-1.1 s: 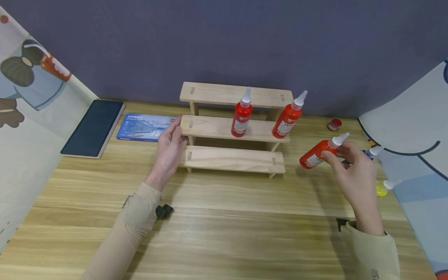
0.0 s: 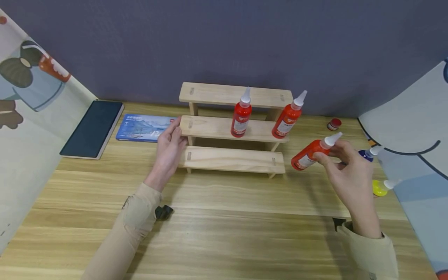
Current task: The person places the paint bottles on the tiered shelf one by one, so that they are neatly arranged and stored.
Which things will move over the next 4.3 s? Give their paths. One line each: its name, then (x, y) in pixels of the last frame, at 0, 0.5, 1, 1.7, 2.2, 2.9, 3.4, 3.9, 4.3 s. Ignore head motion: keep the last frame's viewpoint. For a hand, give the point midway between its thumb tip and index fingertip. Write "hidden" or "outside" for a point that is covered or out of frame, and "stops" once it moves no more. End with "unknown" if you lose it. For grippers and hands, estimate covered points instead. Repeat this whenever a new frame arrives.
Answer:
red paint bottle with white nozzle: (313, 153) (307, 154) (304, 153) (296, 149) (291, 146) (281, 144) (274, 142) (268, 140) (262, 140)
right hand: (323, 150) (317, 150) (314, 150) (307, 144) (302, 142) (290, 138) (282, 135) (276, 133) (269, 133)

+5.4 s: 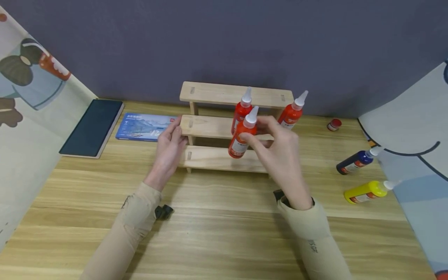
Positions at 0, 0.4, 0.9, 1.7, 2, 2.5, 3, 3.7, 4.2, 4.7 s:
red paint bottle with white nozzle: (243, 136) (237, 135) (233, 134) (215, 127) (209, 123) (206, 120) (203, 114) (196, 112) (193, 111) (192, 110)
right hand: (248, 129) (240, 128) (236, 127) (216, 119) (210, 113) (206, 109) (202, 105) (195, 102) (192, 102) (189, 101)

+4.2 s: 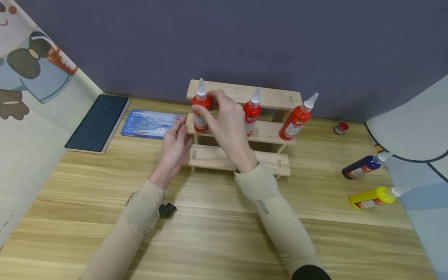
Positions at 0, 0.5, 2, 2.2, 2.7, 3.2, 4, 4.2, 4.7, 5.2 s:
right hand: (200, 101) (197, 99) (204, 100) (206, 101) (210, 105) (215, 110) (238, 117) (244, 118) (264, 121) (284, 123)

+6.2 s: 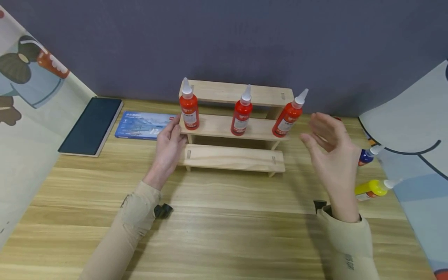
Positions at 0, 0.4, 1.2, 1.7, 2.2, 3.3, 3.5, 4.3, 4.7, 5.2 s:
yellow paint bottle with white nozzle: (370, 190) (370, 190) (370, 190) (370, 190) (370, 190) (369, 193) (369, 192) (368, 192) (366, 191) (358, 183)
right hand: (311, 124) (329, 127) (363, 133) (386, 141) (404, 158) (382, 180) (379, 182) (379, 185) (378, 184) (371, 177)

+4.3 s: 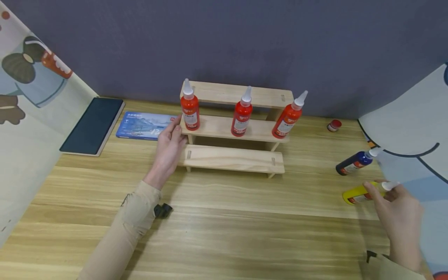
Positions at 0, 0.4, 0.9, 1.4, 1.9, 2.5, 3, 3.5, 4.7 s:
yellow paint bottle with white nozzle: (365, 192) (364, 191) (355, 183) (342, 172) (335, 167) (323, 161) (310, 156) (296, 154) (284, 153)
right hand: (379, 187) (377, 186) (370, 178) (351, 166) (342, 161) (329, 154) (315, 148) (300, 146) (287, 145)

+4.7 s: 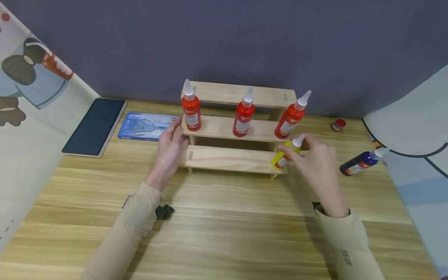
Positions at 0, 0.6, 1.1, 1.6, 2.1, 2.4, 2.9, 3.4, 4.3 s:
right hand: (289, 146) (301, 140) (322, 137) (343, 134) (368, 134) (386, 137) (403, 142) (400, 148) (377, 155)

